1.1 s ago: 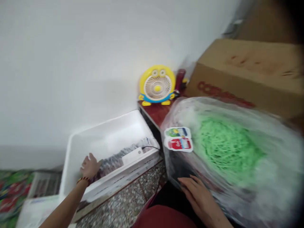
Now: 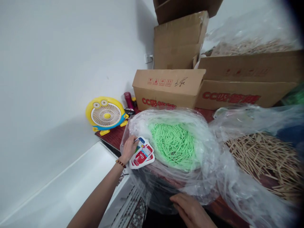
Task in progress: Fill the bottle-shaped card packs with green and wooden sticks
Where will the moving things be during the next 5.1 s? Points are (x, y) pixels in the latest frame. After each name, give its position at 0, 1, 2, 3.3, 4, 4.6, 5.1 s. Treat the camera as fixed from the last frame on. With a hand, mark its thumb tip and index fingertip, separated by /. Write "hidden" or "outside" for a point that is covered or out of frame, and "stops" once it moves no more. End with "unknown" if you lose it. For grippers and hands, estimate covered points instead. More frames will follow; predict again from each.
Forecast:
bottle-shaped cola card pack: (142, 153) (179, 204) (184, 206) (179, 204) (180, 204) (179, 205) (179, 197)
bunch of green sticks: hidden hidden hidden (180, 145) (178, 148) (176, 154) (182, 149)
left hand: (138, 140)/(138, 142) (175, 185)/(173, 190) (179, 187)/(180, 193) (176, 185)/(177, 186) (177, 186)/(178, 187) (177, 186)/(178, 186) (171, 178)/(173, 183)
right hand: (177, 206)/(170, 203) (180, 179)/(185, 187) (179, 162)/(179, 157) (178, 147)/(178, 150) (176, 149)/(175, 150) (173, 153)/(173, 154) (183, 144)/(180, 145)

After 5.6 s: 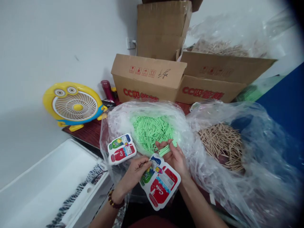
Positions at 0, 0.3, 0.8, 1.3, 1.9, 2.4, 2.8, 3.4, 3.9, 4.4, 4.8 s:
bottle-shaped cola card pack: (160, 182) (160, 179) (160, 170) (154, 157) (159, 158) (166, 161) (172, 166) (187, 184) (201, 187) (195, 187) (191, 187)
bunch of green sticks: (167, 148) (166, 151) (159, 149) hidden hidden hidden hidden hidden hidden hidden hidden
left hand: (151, 162)/(150, 170) (153, 160)/(152, 166) (152, 156)/(153, 157) (146, 149)/(148, 148) (155, 155)/(156, 151) (161, 157)/(161, 155) (169, 162)/(168, 153) (192, 174)/(188, 172) (206, 178)/(200, 181) (200, 178)/(194, 181) (197, 178)/(191, 180)
right hand: (171, 143)/(169, 142) (165, 148)/(163, 146) (159, 140)/(153, 142) (155, 140)/(151, 132) (162, 149)/(163, 151) (167, 149)/(168, 153) (172, 152)/(172, 156) (194, 170)/(195, 172) (216, 163)/(213, 167) (243, 164)/(237, 162) (242, 161)/(240, 163)

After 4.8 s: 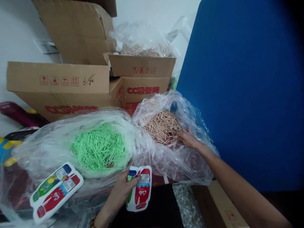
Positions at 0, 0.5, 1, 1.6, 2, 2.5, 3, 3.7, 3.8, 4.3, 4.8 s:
bottle-shaped cola card pack: (139, 188) (136, 189) (137, 190) (143, 188) (141, 189) (137, 183) (134, 177) (130, 178) (131, 179) (125, 183) (125, 184)
bunch of wooden sticks: hidden (172, 135) (171, 138) (153, 152) (151, 157) (145, 156) hidden hidden hidden hidden hidden
left hand: (142, 176)/(140, 180) (140, 177)/(137, 180) (140, 177)/(137, 180) (144, 177)/(145, 180) (141, 177)/(142, 177) (140, 173)/(141, 172) (133, 167)/(134, 168) (131, 170)/(132, 167) (130, 171)/(132, 167) (127, 176)/(129, 172) (127, 175)/(126, 173)
right hand: (178, 138)/(178, 140) (172, 131)/(170, 135) (171, 135)/(170, 135) (155, 147)/(154, 145) (152, 153)/(152, 151) (143, 158)/(140, 150) (136, 175)/(134, 164) (133, 175)/(132, 166) (133, 176)/(131, 167) (130, 185)/(129, 176) (130, 182)/(132, 183)

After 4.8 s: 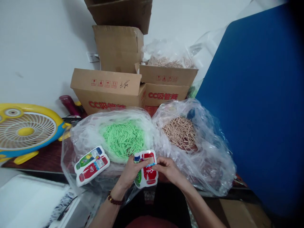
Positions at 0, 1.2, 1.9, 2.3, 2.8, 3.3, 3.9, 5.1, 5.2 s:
bottle-shaped cola card pack: (146, 169) (150, 176) (150, 176) (150, 173) (159, 152) stops
bottle-shaped cola card pack: (92, 166) (92, 166) (92, 166) (92, 166) (92, 166) (92, 166) (92, 166) (135, 187) (135, 186)
left hand: (151, 161)/(149, 160) (157, 170)/(156, 169) (157, 169)/(156, 168) (155, 165)/(155, 164) (149, 151)/(148, 147) (90, 159)/(91, 158) (88, 154)/(88, 153) (132, 172)/(136, 171) (132, 171)/(135, 173)
right hand: (152, 168)/(153, 169) (164, 143)/(163, 137) (158, 155)/(157, 156) (159, 152)/(157, 154) (163, 146)/(164, 146) (159, 143)/(159, 138) (136, 143)/(136, 145) (134, 149)/(135, 149) (133, 148)/(134, 148)

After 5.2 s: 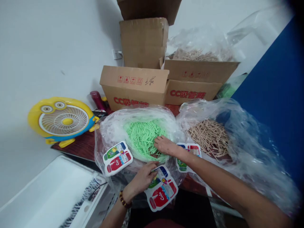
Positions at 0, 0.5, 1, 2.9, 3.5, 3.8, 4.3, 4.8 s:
bottle-shaped cola card pack: (161, 188) (154, 189) (155, 193) (153, 195) (155, 189) (153, 190) (157, 189) (163, 192)
bunch of green sticks: hidden (154, 143) (153, 149) (160, 148) (160, 149) (159, 149) (156, 155) (166, 158)
left hand: (158, 172)/(161, 175) (147, 173)/(151, 175) (148, 178)/(151, 179) (147, 172)/(146, 177) (148, 170)/(148, 174) (147, 170)/(147, 174) (150, 171)/(149, 180) (153, 172)/(154, 181)
right hand: (157, 148)/(157, 147) (154, 143)/(154, 147) (152, 151)/(152, 153) (163, 143)/(159, 143) (157, 149)/(155, 150) (156, 151)/(154, 153) (155, 158)/(156, 161) (167, 154)/(160, 151)

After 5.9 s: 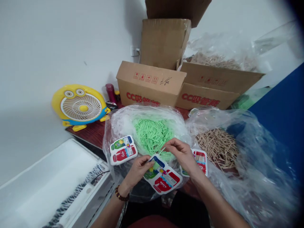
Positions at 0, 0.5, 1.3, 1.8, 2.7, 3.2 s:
bottle-shaped cola card pack: (162, 175) (154, 165) (167, 171) (176, 175) (181, 186) (181, 188)
left hand: (153, 163)/(155, 165) (146, 155)/(148, 158) (165, 170)/(165, 161) (171, 172)/(171, 166) (181, 176)/(177, 164) (187, 178)/(182, 173)
right hand: (166, 147)/(165, 149) (162, 143)/(160, 140) (169, 161)/(170, 163) (177, 162)/(178, 163) (179, 170)/(182, 172) (188, 175)/(189, 175)

